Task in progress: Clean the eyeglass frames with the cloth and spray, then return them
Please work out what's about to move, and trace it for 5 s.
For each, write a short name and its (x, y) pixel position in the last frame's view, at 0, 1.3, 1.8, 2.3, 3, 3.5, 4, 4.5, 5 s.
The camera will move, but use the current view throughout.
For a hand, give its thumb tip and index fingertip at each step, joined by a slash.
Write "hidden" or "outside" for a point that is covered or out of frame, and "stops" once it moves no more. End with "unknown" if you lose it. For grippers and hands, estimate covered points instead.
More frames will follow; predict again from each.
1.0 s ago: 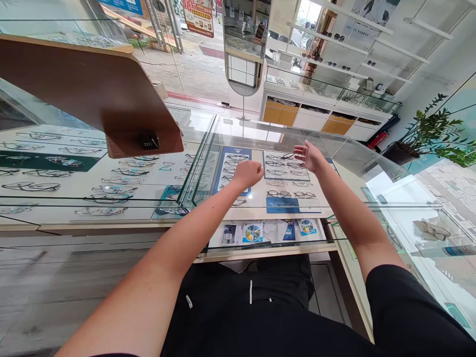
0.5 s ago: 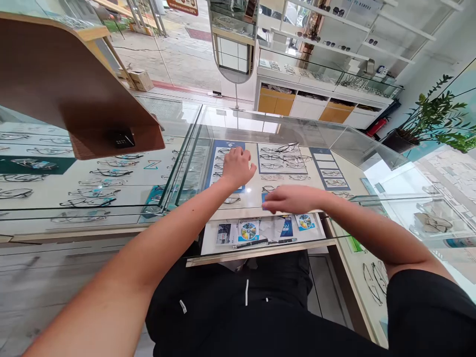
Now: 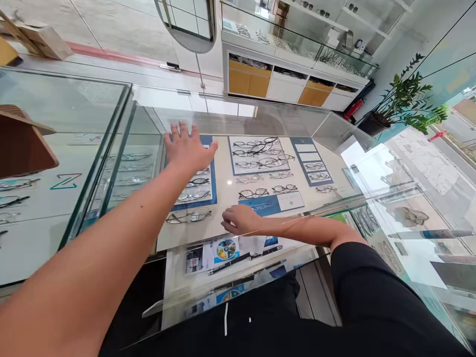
thin dark-rimmed eyeglasses: (318, 177) (314, 168) (313, 167) (312, 167) (275, 160) (224, 190) (232, 239) (238, 248) (293, 192)
right hand: (223, 225)/(229, 225) (324, 165)/(320, 163) unknown

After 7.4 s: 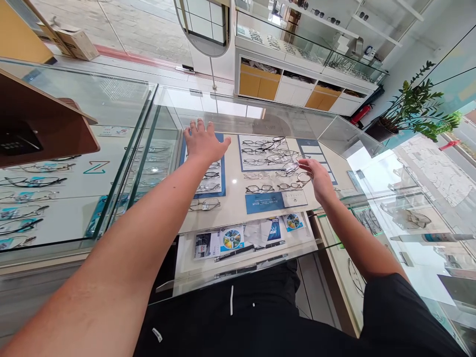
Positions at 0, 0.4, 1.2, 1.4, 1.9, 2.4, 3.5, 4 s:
left hand: (229, 136)/(209, 123) (229, 137)/(209, 123) (229, 137)/(209, 123) (229, 136)/(210, 123) (230, 137)/(210, 123) (230, 137)/(210, 123) (230, 137)/(211, 124) (290, 253)/(296, 260)
right hand: (308, 160)/(299, 163) (306, 161)/(301, 169) (316, 146)/(311, 163) (320, 149)/(316, 164) (319, 145)/(317, 159) (305, 166)/(307, 160) (318, 188)/(317, 176) (318, 185)/(321, 166)

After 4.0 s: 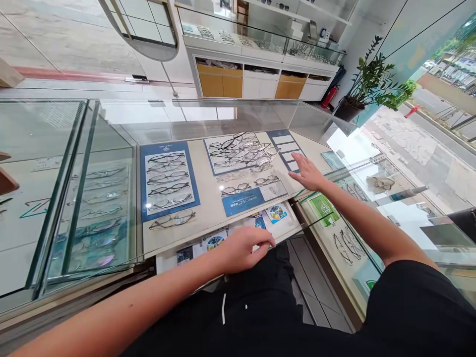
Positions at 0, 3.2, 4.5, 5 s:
round metal-rimmed eyeglasses: hidden hidden (273, 233) (268, 175)
right hand: (289, 173)/(290, 154) (294, 148)/(301, 140) stops

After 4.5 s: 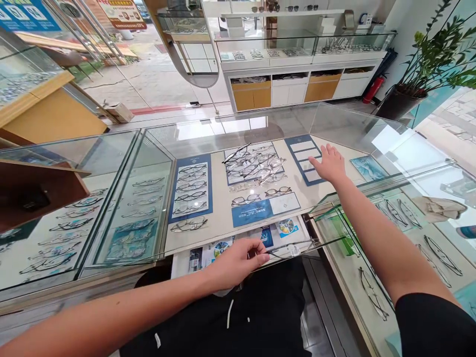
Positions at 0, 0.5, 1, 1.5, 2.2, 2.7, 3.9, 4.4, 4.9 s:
round metal-rimmed eyeglasses: (279, 252) (280, 185) (284, 190) stops
glass-fronted drawer with brochures: (242, 248) (242, 248) (242, 248) (238, 249) (228, 236) (228, 242) stops
small white and blue spray bottle: (468, 231) hidden hidden hidden hidden hidden hidden outside (306, 192)
left hand: (271, 254)/(259, 261) (270, 197)/(265, 203) (264, 224)/(264, 209) (200, 274)/(186, 229) (167, 245)/(147, 223) (165, 244)/(141, 221) (146, 264)/(117, 255) (143, 264)/(123, 253) (117, 277)/(132, 269)
right hand: (310, 156)/(322, 146) (311, 157)/(322, 146) (312, 157)/(323, 147) (314, 157)/(324, 148) (314, 158)/(324, 149) (314, 158)/(323, 148) outside (468, 209)/outside (267, 181)/(287, 190)

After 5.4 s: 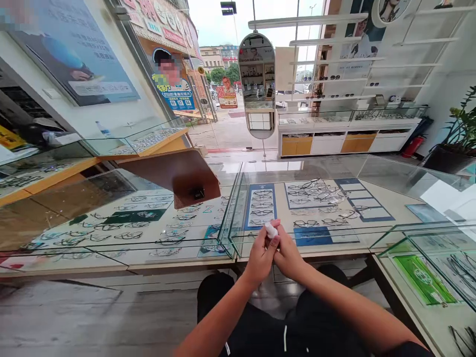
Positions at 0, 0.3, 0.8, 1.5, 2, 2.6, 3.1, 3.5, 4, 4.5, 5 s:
round metal-rimmed eyeglasses: (340, 219) (340, 219) (346, 215) (290, 177) (271, 182) (281, 179) (279, 179) (279, 179) (299, 165) (296, 169) (285, 178)
small white and blue spray bottle: (271, 231) (258, 218) (238, 209) (257, 175) (258, 174) (247, 173) (256, 175) (255, 175) (255, 173) (255, 174) (250, 172)
left hand: (279, 234)/(281, 226) (263, 215)/(261, 216) (248, 206)/(243, 217) (270, 178)/(262, 185) (273, 179)/(263, 183) (259, 173)/(251, 176) (266, 173)/(264, 177) (266, 173)/(262, 179) (263, 175)/(257, 175) (253, 165)/(259, 177) (245, 163)/(254, 184)
right hand: (267, 244)/(263, 229) (296, 231)/(293, 223) (356, 207)/(359, 216) (290, 171)/(290, 176) (273, 175)/(275, 181) (283, 170)/(282, 177) (281, 170)/(283, 176) (280, 170)/(282, 176) (298, 158)/(297, 163) (293, 162)/(295, 166) (280, 170)/(284, 174)

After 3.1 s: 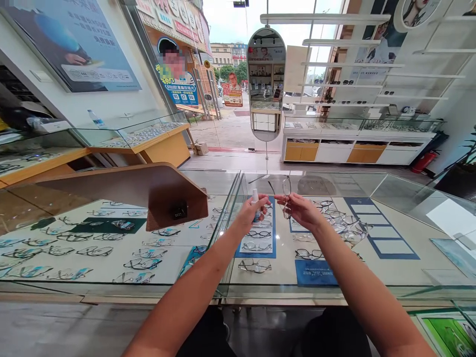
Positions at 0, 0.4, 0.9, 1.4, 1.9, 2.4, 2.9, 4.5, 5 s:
round metal-rimmed eyeglasses: (283, 197) (284, 199) (309, 184) (304, 190) (289, 200) (276, 209) (281, 201) outside hidden
small white and blue spray bottle: (256, 203) (253, 202) (255, 199) (256, 202) (250, 203) (265, 210) (269, 212) hidden (253, 195)
left hand: (268, 197)/(265, 198) (268, 197)/(263, 200) (264, 200)/(257, 195) (253, 187)/(259, 201) (242, 185)/(252, 212) (266, 199)/(264, 218) (277, 209)/(266, 225) unknown
right hand: (289, 196)/(290, 201) (288, 197)/(288, 202) (312, 182)/(309, 187) (306, 188)/(307, 190) (288, 198)/(291, 201) (275, 214)/(277, 213) (284, 203)/(285, 203) outside unknown

